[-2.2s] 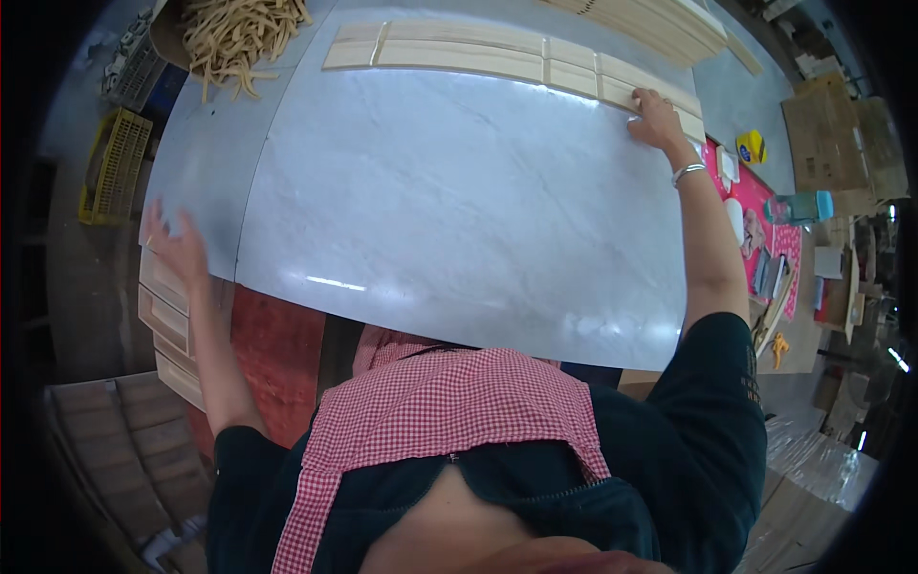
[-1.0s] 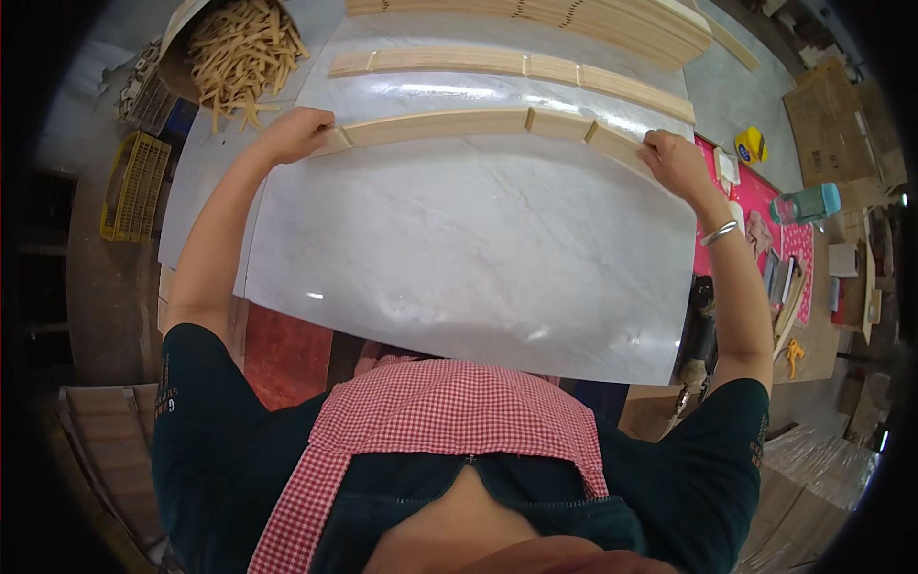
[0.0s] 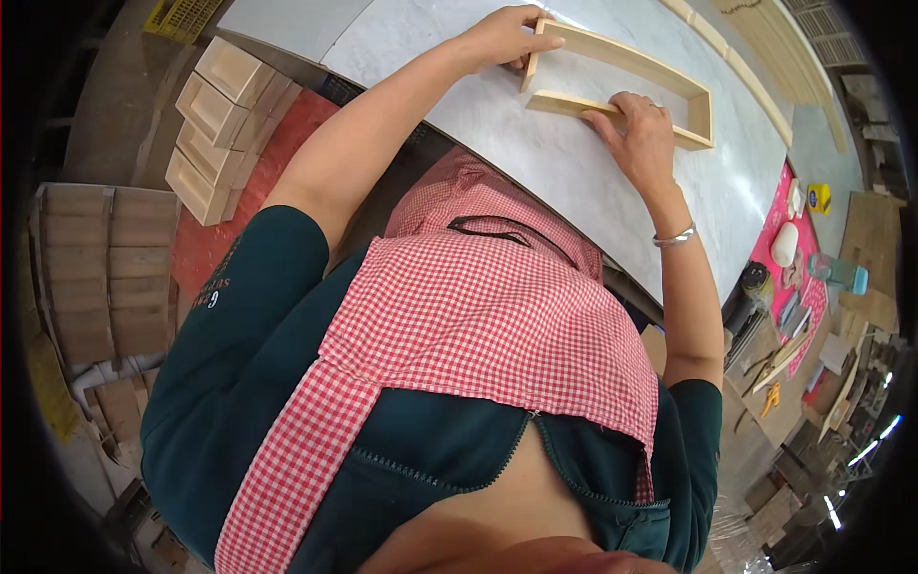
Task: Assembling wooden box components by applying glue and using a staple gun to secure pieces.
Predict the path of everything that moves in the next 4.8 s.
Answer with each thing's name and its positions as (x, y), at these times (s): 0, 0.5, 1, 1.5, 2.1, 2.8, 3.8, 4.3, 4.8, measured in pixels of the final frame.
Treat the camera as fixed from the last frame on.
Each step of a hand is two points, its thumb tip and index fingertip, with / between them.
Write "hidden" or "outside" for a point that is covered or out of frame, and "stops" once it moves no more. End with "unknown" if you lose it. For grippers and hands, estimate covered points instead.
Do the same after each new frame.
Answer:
folding wooden box frame: (620, 83) (617, 81) (621, 80) (624, 84) (630, 86) (655, 67) (722, 53) stops
left hand: (561, 52)/(558, 28) (558, 54)/(555, 31) (535, 92)/(546, 25) (537, 91)/(555, 22) (544, 95)/(561, 25) (582, 60)/(605, 9) (728, 38)/outside (743, 48)/(743, 11) (747, 50)/(747, 18)
right hand: (590, 115)/(613, 111) (588, 101)/(611, 103) (553, 91)/(587, 91) (524, 73)/(560, 82) (572, 115)/(591, 79) (737, 307)/(743, 321) unknown

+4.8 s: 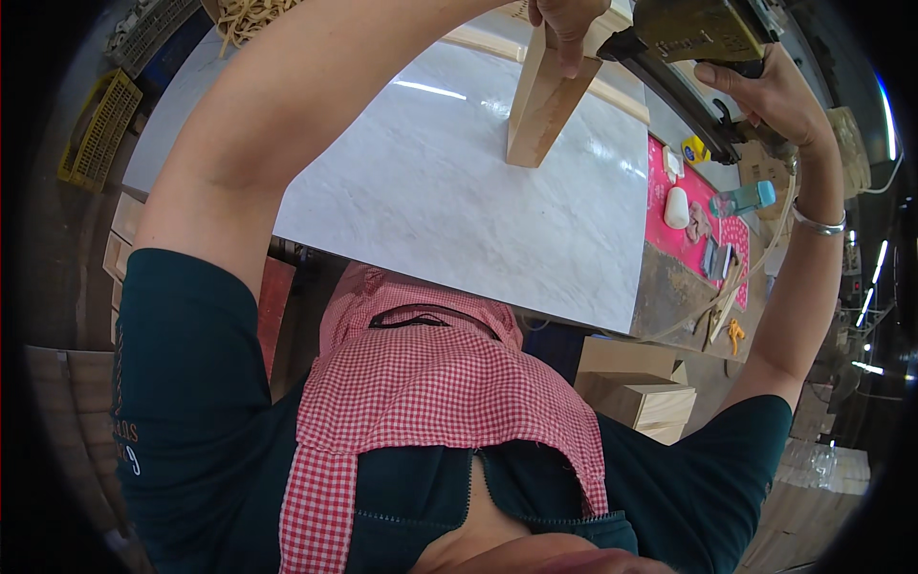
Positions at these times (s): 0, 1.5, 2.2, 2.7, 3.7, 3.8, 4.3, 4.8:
folding wooden box frame: (549, 90) (561, 103) (530, 82) (499, 121) (506, 141) (510, 142) stops
pneumatic staple gun: (696, 43) (705, 57) (724, 135) (659, 282) stops
left hand: (568, 71)/(564, 37) (578, 101)/(620, 50) (531, 65)/outside (473, 148)/(447, 81) (446, 176)/(438, 112) stops
right hand: (695, 71)/(695, 62) (705, 79)/(705, 70) (716, 176)/(723, 153) (664, 299)/(681, 277) (435, 180)/(464, 161) (439, 180)/(466, 162) (447, 174)/(467, 161) (448, 172)/(470, 158)

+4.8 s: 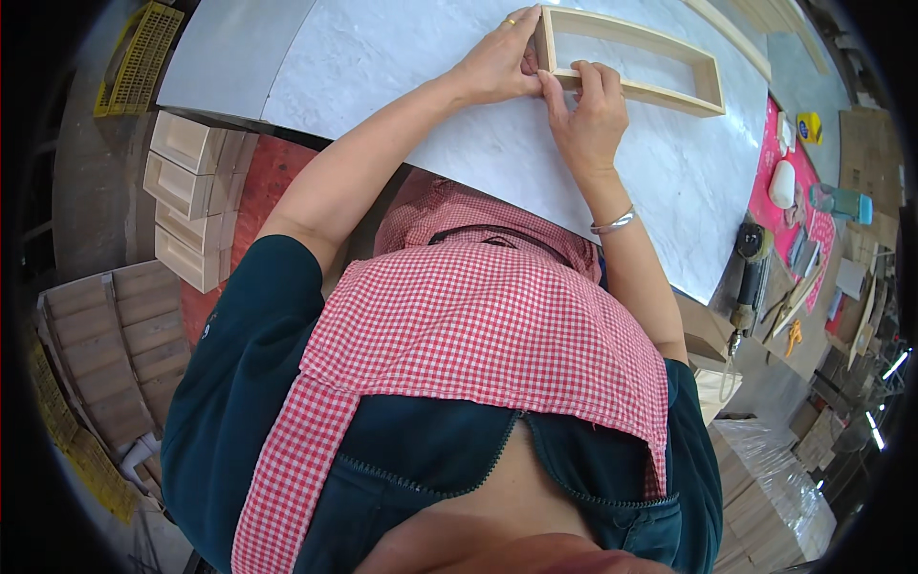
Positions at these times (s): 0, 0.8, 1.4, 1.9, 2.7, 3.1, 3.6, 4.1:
folding wooden box frame: (631, 60) (637, 56) (658, 43) (704, 43) (708, 65) (707, 70) (701, 55) (698, 57)
pneumatic staple gun: (750, 267) (750, 267) (763, 252) (736, 256) (711, 225) (710, 220) (690, 225) (686, 223)
left hand: (549, 81)/(539, 4) (559, 80)/(547, 11) (589, 74)/(566, 28) (629, 93)/(597, 23) (621, 103)/(607, 27) (628, 110)/(613, 31) (630, 70)/(613, 43) (632, 71)/(611, 45)
right hand: (545, 77)/(574, 66) (700, 159)/(731, 157) (748, 265)/(764, 270) (664, 258)/(674, 239) (620, 253)/(631, 214) (631, 254)/(642, 213) (621, 248)/(653, 220) (611, 250)/(643, 219)

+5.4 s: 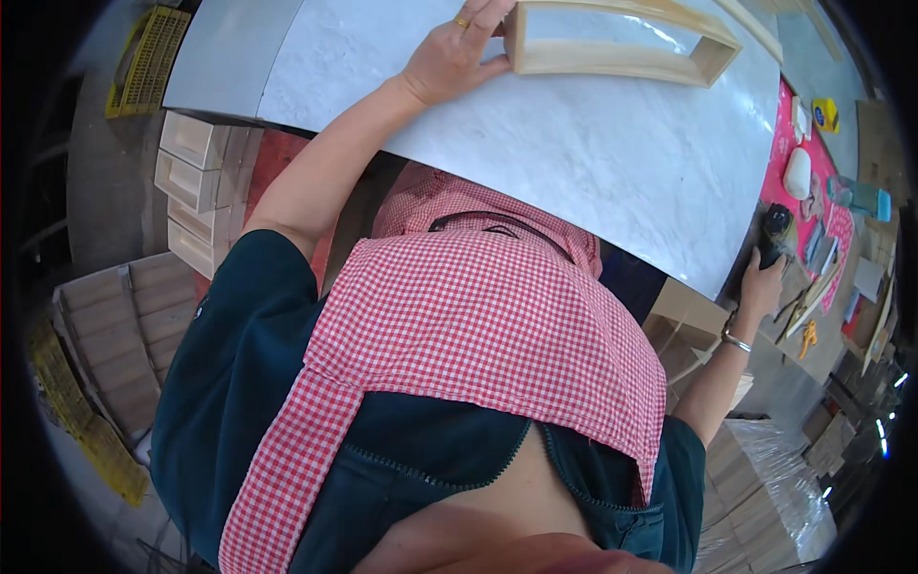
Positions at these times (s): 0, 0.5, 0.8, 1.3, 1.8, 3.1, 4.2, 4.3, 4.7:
folding wooden box frame: (622, 39) (643, 53) (643, 53) (636, 61) (641, 60) stops
pneumatic staple gun: (772, 241) (768, 260) stops
yellow-handled pliers: hidden (820, 296) (820, 296) (811, 306) (579, 111) (566, 95) stops
left hand: (518, 42)/outside (483, 75)/(506, 35) (499, 52)/(506, 22) (561, 6)/(544, 26) outside (609, 5)/(568, 8) stops
right hand: (761, 254)/(779, 258) (781, 273)/(783, 278) (780, 299)/(776, 315) (785, 289)/(793, 288) (589, 149)/(582, 95) (593, 121)/(597, 107) (574, 128)/(580, 131) (581, 122)/(589, 120) (586, 119)/(593, 114)

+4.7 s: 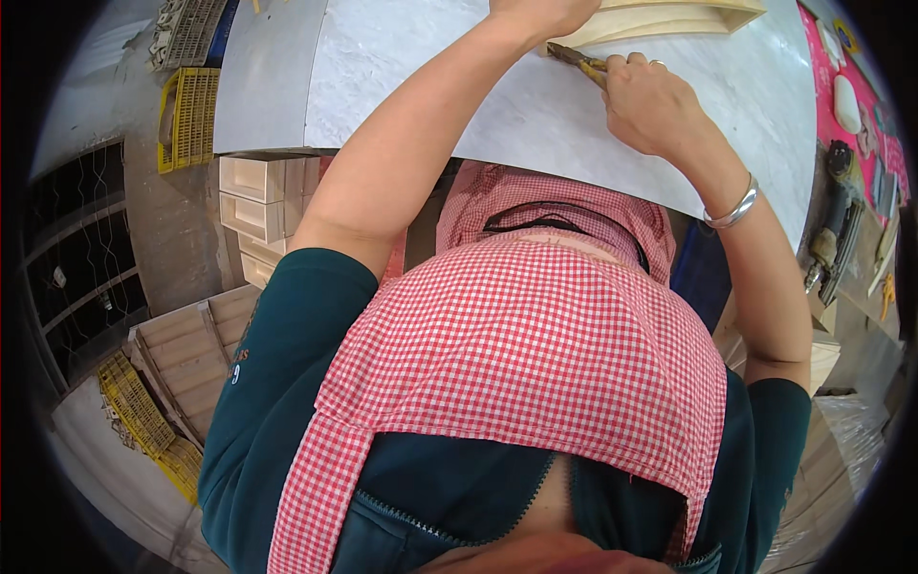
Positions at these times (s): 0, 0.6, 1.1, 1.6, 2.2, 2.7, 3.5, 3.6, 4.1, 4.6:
folding wooden box frame: (660, 16) (666, 20) (653, 14) (682, 40) (656, 16) (658, 17) (660, 19) (673, 30) (673, 28) (653, 18)
yellow-handled pliers: (588, 65) (617, 63) (744, 236) (619, 82) (590, 65) (590, 65) (594, 73) (607, 78) (603, 70) (576, 66)
right hand: (621, 86)/(628, 79) (616, 96)/(630, 118) (731, 273)/(748, 237) (628, 109)/(627, 72) (615, 83)/(602, 52) (616, 81)/(599, 47) (600, 98)/(601, 84) (601, 101)/(604, 92) (603, 83)/(632, 85) (583, 79)/(602, 90)

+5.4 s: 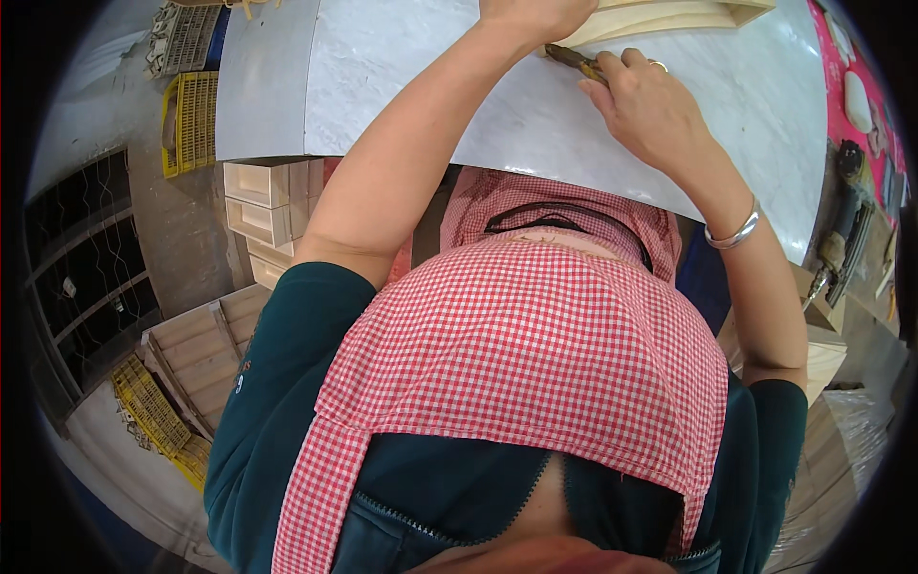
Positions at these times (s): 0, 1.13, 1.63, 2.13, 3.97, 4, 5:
folding wooden box frame: (663, 14) (668, 21) (666, 14) (657, 12) (631, 8) (636, 10) (613, 47)
yellow-handled pliers: (585, 65) (581, 70) (577, 74) (566, 62) hidden hidden hidden
left hand: outside outside outside outside/(521, 9) outside outside (570, 60)/(560, 1)
right hand: (594, 82)/(618, 71) (589, 90)/(601, 105) (598, 102)/(604, 98) (597, 84)/(600, 75) (636, 26)/(633, 7) (637, 24)/(636, 8) (597, 61)/outside

